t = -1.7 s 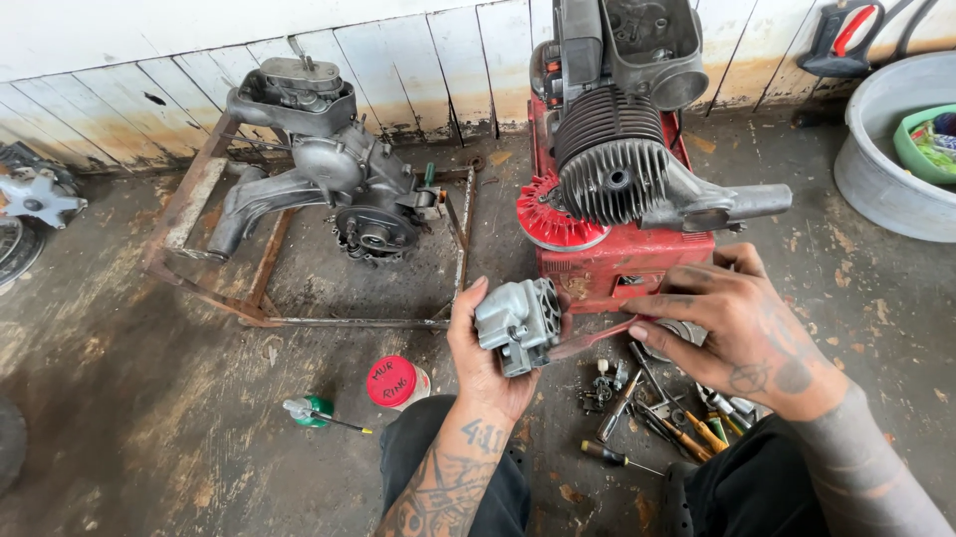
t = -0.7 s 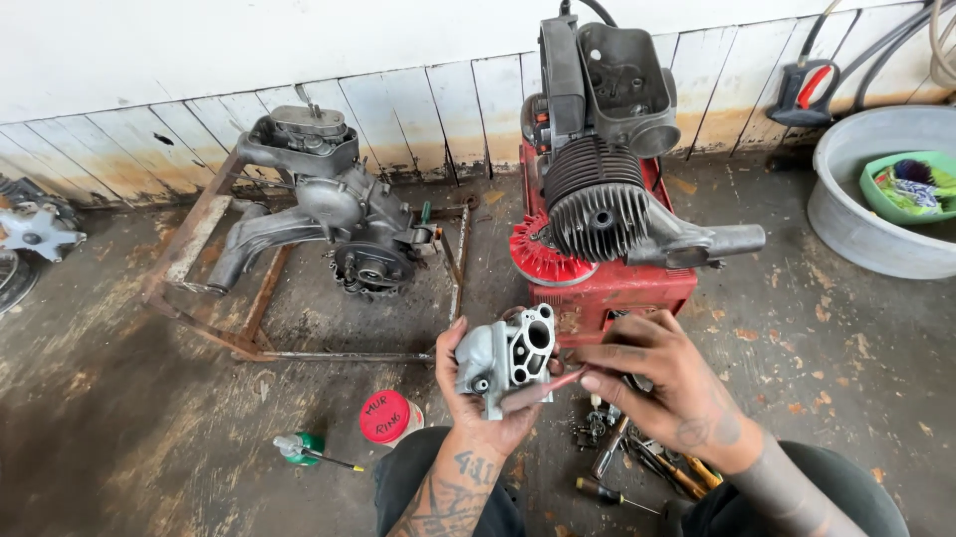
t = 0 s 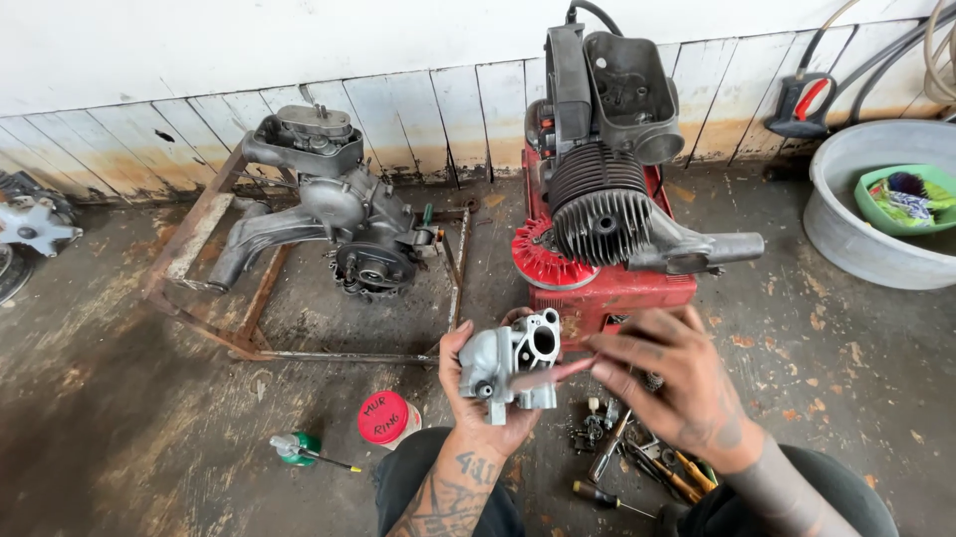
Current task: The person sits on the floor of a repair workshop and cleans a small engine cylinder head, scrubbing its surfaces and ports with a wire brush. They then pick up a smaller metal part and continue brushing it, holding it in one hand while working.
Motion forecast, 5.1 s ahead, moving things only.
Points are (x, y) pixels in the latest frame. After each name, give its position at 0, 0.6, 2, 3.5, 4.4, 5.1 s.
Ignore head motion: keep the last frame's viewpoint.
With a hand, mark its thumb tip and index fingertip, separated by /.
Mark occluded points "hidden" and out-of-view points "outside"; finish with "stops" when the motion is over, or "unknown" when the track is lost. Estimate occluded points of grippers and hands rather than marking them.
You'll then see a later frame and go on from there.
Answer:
red-handled wire brush: (575, 367) (599, 320) (578, 366) (605, 317) (575, 385) (588, 354)
right hand: (593, 376)/(586, 343) (615, 335)/(610, 308) (597, 375)/(586, 340) (619, 334)/(616, 306) (597, 386)/(581, 346) (612, 357)/(605, 330)

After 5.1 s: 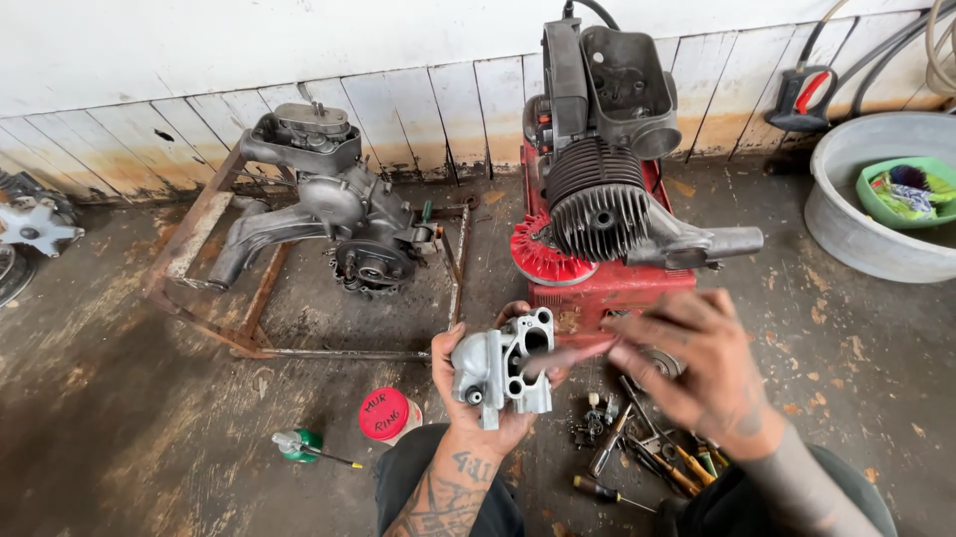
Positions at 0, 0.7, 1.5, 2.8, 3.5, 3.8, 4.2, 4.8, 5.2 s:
small silver engine casting with ports: (502, 367) (499, 366) (495, 354) (499, 358) (502, 364) (499, 366) (513, 393) (495, 367) (495, 364)
red-handled wire brush: (590, 351) (604, 338) (596, 342) (607, 344) (611, 359) (621, 362) (627, 422) (599, 374) (595, 368)
left hand: (454, 330)/(518, 310) (452, 328)/(514, 305) (445, 339)/(486, 300) (452, 341)/(491, 302) (460, 351)/(498, 305) (451, 351)/(494, 305) (476, 393)/(517, 328) (445, 347)/(496, 302) (447, 339)/(499, 299)
right hand: (614, 354)/(607, 326) (626, 348)/(618, 313) (619, 354)/(614, 331) (639, 354)/(637, 327) (648, 368)/(629, 336) (657, 374)/(636, 348) (670, 416)/(639, 396) (637, 382)/(618, 352) (638, 379)/(610, 339)

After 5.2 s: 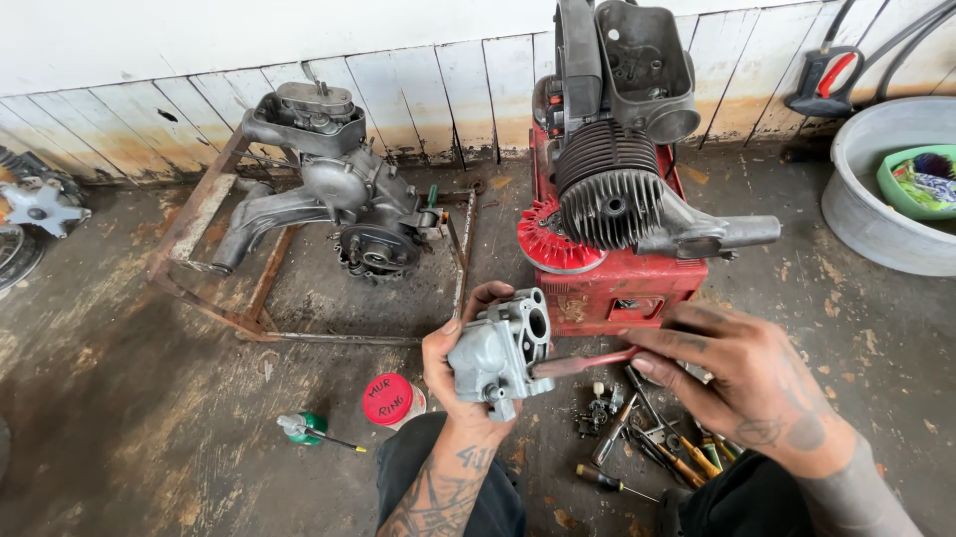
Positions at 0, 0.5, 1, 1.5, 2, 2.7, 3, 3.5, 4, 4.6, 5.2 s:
small silver engine casting with ports: (499, 354) (508, 359) (510, 366) (509, 363) (515, 365) (503, 359) (503, 360) (500, 362) (509, 372) (515, 373) (496, 354)
red-handled wire brush: (602, 359) (582, 371) (640, 296) (573, 383) (590, 356) (578, 379) (582, 367) (602, 328) (594, 362) (609, 328) (594, 334)
left hand: (451, 328)/(504, 287) (463, 315)/(528, 296) (462, 320)/(533, 299) (462, 320)/(532, 300) (467, 319)/(537, 297) (454, 316)/(521, 292) (454, 317)/(517, 292) (452, 316)/(516, 295) (464, 329)/(530, 307) (467, 327)/(535, 302) (447, 315)/(512, 293)
right hand: (646, 371)/(618, 330) (615, 382)/(604, 354) (669, 316)/(659, 283) (608, 390)/(597, 359) (631, 362)/(620, 330) (611, 383)/(599, 351) (615, 373)/(603, 338) (632, 344)/(626, 311) (624, 370)/(610, 334) (635, 341)/(628, 312) (626, 343)/(619, 320)

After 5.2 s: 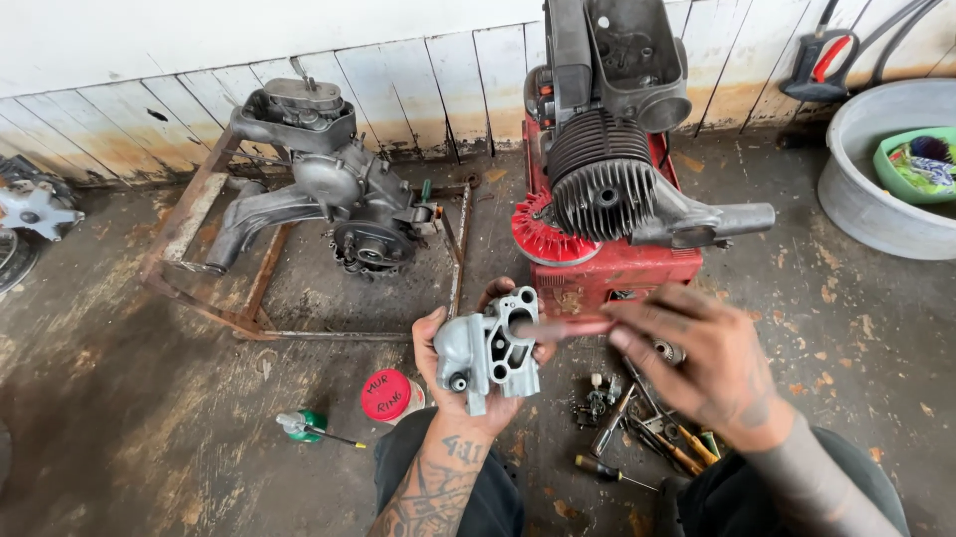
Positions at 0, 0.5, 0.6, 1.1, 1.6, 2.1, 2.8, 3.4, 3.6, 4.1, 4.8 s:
small silver engine casting with ports: (487, 351) (486, 353) (485, 352) (490, 360) (501, 375) (512, 380) (508, 371) (497, 363) (493, 361) (486, 355) (487, 362)
red-handled wire brush: (584, 328) (570, 366) (571, 361) (591, 343) (589, 354) (600, 351) (568, 396) (570, 376) (590, 340) (560, 385) (584, 356)
left hand: (437, 313)/(501, 289) (436, 316)/(503, 288) (435, 316)/(498, 285) (441, 318)/(511, 292) (451, 327)/(525, 306) (463, 333)/(534, 315) (459, 328)/(530, 303) (447, 323)/(517, 293) (444, 317)/(514, 288) (437, 318)/(505, 288) (434, 321)/(502, 296)
right hand: (616, 336)/(609, 313) (600, 370)/(591, 339) (603, 364)/(596, 334) (623, 346)/(614, 316) (622, 354)/(607, 324) (636, 351)/(624, 323) (610, 376)/(600, 343) (602, 374)/(592, 343) (626, 344)/(612, 312) (594, 381)/(586, 350) (618, 356)/(606, 327)

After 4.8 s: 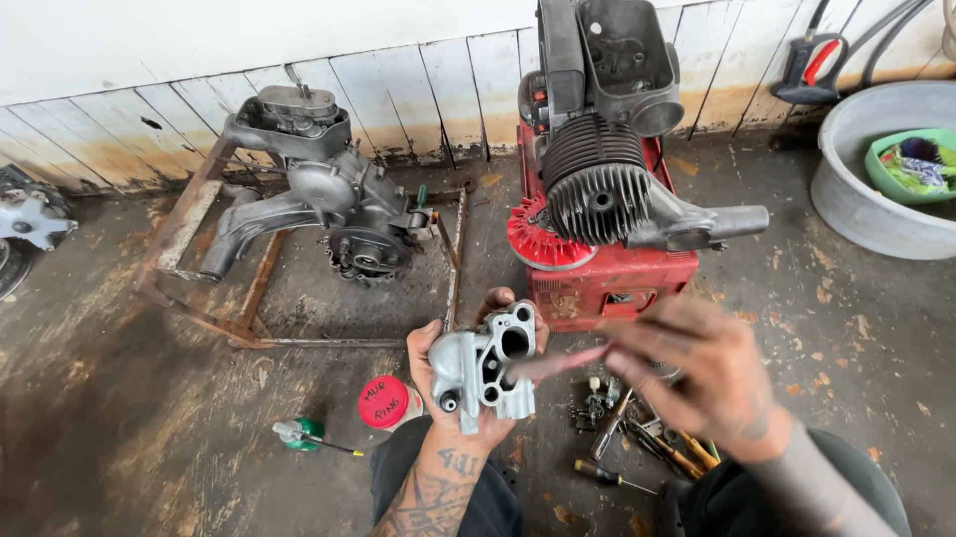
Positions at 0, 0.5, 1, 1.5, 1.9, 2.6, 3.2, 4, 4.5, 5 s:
small silver engine casting with ports: (482, 365) (485, 368) (488, 376) (498, 384) (501, 387) (506, 384) (503, 373) (488, 361) (483, 363) (481, 370)
red-handled wire brush: (580, 358) (582, 360) (595, 340) (595, 352) (615, 324) (576, 376) (565, 394) (568, 375) (595, 340) (575, 371)
left hand: (429, 325)/(497, 298) (432, 327)/(501, 299) (438, 327)/(510, 303) (447, 332)/(523, 313) (453, 331)/(527, 316) (455, 334)/(535, 316) (454, 326)/(526, 303) (437, 322)/(508, 293) (434, 323)/(501, 294) (432, 326)/(502, 300)
right hand: (613, 358)/(601, 328) (611, 358)/(596, 327) (630, 341)/(614, 310) (626, 352)/(612, 322) (645, 330)/(635, 299) (608, 375)/(597, 341) (600, 389)/(588, 354) (604, 369)/(595, 339) (631, 342)/(614, 311) (606, 368)/(597, 338)

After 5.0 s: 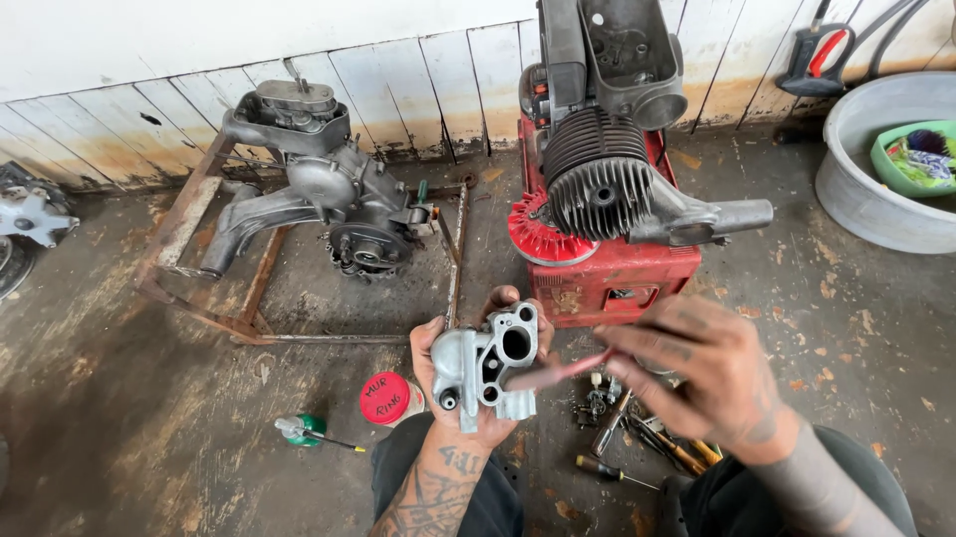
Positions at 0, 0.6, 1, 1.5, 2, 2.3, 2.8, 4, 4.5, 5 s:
small silver engine casting with ports: (484, 365) (501, 374) (513, 379) (500, 362) (490, 360) (494, 366) (534, 368) (517, 362) (473, 343) (489, 351)
red-handled wire brush: (578, 367) (599, 338) (611, 320) (569, 376) (575, 379) (611, 347) (592, 349) (597, 341) (727, 227) (598, 317)
left hand: (434, 321)/(505, 295) (451, 324)/(526, 305) (465, 326)/(542, 307) (449, 321)/(519, 293) (442, 318)/(512, 294) (445, 318)/(516, 295) (520, 350)/(545, 313) (498, 346)/(524, 304) (425, 314)/(481, 285) (459, 331)/(497, 298)
right hand: (610, 364)/(600, 333) (632, 338)/(619, 311) (642, 327)/(630, 295) (606, 369)/(597, 342) (611, 376)/(600, 343) (649, 350)/(640, 321) (615, 360)/(624, 351) (629, 346)/(623, 319) (757, 243)/(761, 213) (630, 324)/(632, 302)

